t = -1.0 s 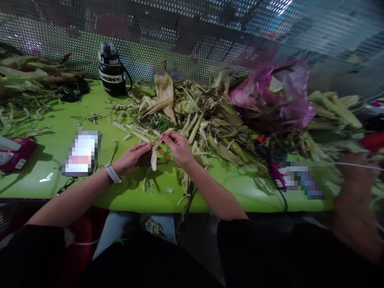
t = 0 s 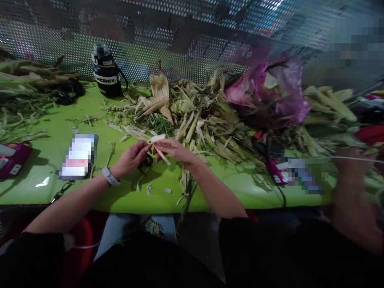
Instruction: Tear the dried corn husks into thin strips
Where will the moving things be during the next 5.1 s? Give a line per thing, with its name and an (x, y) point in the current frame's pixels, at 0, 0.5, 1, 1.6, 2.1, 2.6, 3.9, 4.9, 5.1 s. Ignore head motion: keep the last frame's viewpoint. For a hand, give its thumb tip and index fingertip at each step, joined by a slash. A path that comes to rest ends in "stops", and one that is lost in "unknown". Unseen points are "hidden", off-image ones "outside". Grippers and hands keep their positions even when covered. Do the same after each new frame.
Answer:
pale dried corn husk strips: (152, 144) (152, 146) (149, 151) (146, 143) (149, 146) (151, 152) (146, 145) stops
left hand: (152, 148)/(149, 154) (150, 150)/(149, 158) (153, 152)/(147, 154) (147, 143)/(144, 153) (146, 147)/(148, 153) (153, 156)/(152, 156) (154, 152)/(152, 153) (145, 152)/(151, 144) (145, 148)/(151, 145)
right hand: (154, 143)/(155, 151) (155, 150)/(157, 153) (149, 157)/(151, 159) (153, 143)/(158, 157) (156, 135)/(159, 150) (157, 136)/(160, 151) (161, 137)/(165, 142) (150, 152)/(151, 156) (149, 155)/(153, 159)

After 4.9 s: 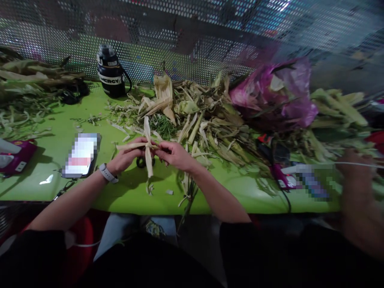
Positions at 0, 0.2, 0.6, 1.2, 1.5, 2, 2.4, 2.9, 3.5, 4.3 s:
pale dried corn husk strips: (148, 146) (147, 147) (145, 151) (147, 141) (148, 133) (146, 138) (150, 142) (148, 143) (146, 139) (150, 145)
left hand: (148, 152)/(154, 145) (148, 148)/(154, 146) (150, 147)/(151, 154) (148, 141)/(146, 138) (133, 131)/(139, 137) (148, 143)/(144, 135) (152, 149)/(149, 138) (151, 147)/(149, 143) (148, 144)/(147, 140) (152, 150)/(154, 146)
right hand: (152, 153)/(154, 156) (152, 155)/(155, 160) (153, 155)/(158, 161) (152, 153)/(150, 156) (155, 142)/(152, 143) (144, 156)/(145, 160) (153, 147)/(154, 147) (150, 147)/(153, 150) (149, 146)/(150, 145) (153, 144)/(156, 147)

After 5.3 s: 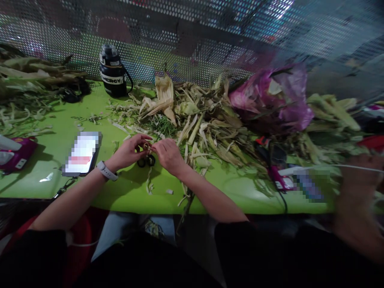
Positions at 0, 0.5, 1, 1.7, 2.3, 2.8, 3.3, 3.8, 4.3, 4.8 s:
pale dried corn husk strips: (149, 147) (150, 146) (151, 141) (150, 144) (152, 141) (153, 144) (154, 149) (157, 156) (155, 162) (152, 154)
left hand: (151, 152)/(152, 141) (151, 147)/(155, 146) (153, 148)/(153, 141) (153, 149)/(152, 145) (153, 148)/(153, 142) (154, 150)/(153, 142) (154, 156)/(151, 158) (157, 162)/(155, 165) (161, 160)/(159, 164) (157, 151)/(158, 155)
right hand: (152, 149)/(151, 149) (155, 147)/(153, 147) (154, 142)/(157, 142) (154, 145)/(153, 142) (153, 145)/(158, 140) (155, 146)/(162, 136) (152, 147)/(155, 146) (154, 143)/(157, 144) (153, 145)/(155, 146) (155, 143)/(160, 153)

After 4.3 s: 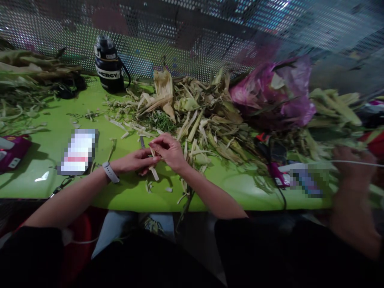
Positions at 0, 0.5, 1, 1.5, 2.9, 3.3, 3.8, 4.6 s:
pale dried corn husk strips: (153, 160) (150, 152) (153, 151) (146, 135) (149, 141) (147, 142) (149, 144) (147, 138)
left hand: (160, 158)/(158, 162) (155, 149)/(157, 152) (156, 152)/(155, 162) (149, 141)/(153, 143) (154, 150)/(152, 147) (154, 148)/(151, 148) (156, 151)/(152, 152) (143, 135)/(145, 130)
right hand: (151, 142)/(153, 143) (154, 140)/(159, 151) (161, 132)/(166, 144) (146, 152)/(150, 156) (154, 139)/(160, 151) (151, 142)/(157, 153) (159, 135)/(163, 147) (156, 139)/(160, 145)

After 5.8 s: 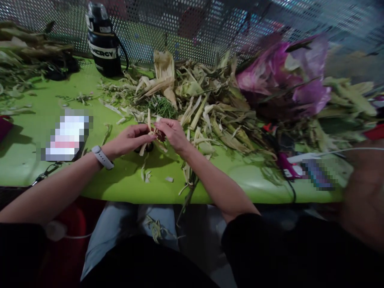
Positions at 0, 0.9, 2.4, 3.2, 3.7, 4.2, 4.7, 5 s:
pale dried corn husk strips: (151, 134) (157, 139) (152, 135) (148, 123) (144, 126) (143, 123) (141, 125) (144, 123)
left hand: (158, 137)/(156, 140) (160, 145)/(161, 147) (158, 144)/(155, 146) (146, 135)/(152, 122) (149, 132)/(143, 133) (143, 119)/(144, 126) (147, 124)/(138, 133) (144, 121)/(146, 126)
right hand: (152, 121)/(161, 135) (152, 123)/(149, 123) (153, 117)/(161, 132) (142, 136)/(151, 145) (143, 145)/(151, 153) (146, 126)/(151, 150) (150, 123)/(152, 145) (156, 117)/(155, 139)

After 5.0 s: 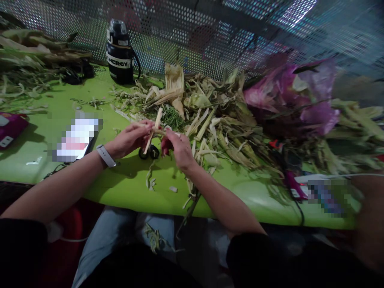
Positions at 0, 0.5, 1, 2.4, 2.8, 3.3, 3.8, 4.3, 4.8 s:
pale dried corn husk strips: (154, 130) (158, 130) (162, 129) (163, 132) (161, 129) (155, 125) (155, 127) (152, 125) (149, 122)
left hand: (155, 129)/(155, 133) (160, 134)/(158, 131) (162, 137)/(163, 133) (160, 136)/(156, 141) (158, 137)/(157, 122) (155, 132)/(157, 128) (155, 127)/(154, 129) (155, 137)/(160, 110) (154, 125)/(152, 118)
right hand: (166, 126)/(162, 146) (159, 138)/(158, 128) (162, 132)/(161, 127) (170, 124)/(170, 127) (165, 125)/(168, 128) (159, 130)/(159, 134) (154, 136)/(154, 143) (162, 127)/(159, 138) (152, 136)/(155, 145)

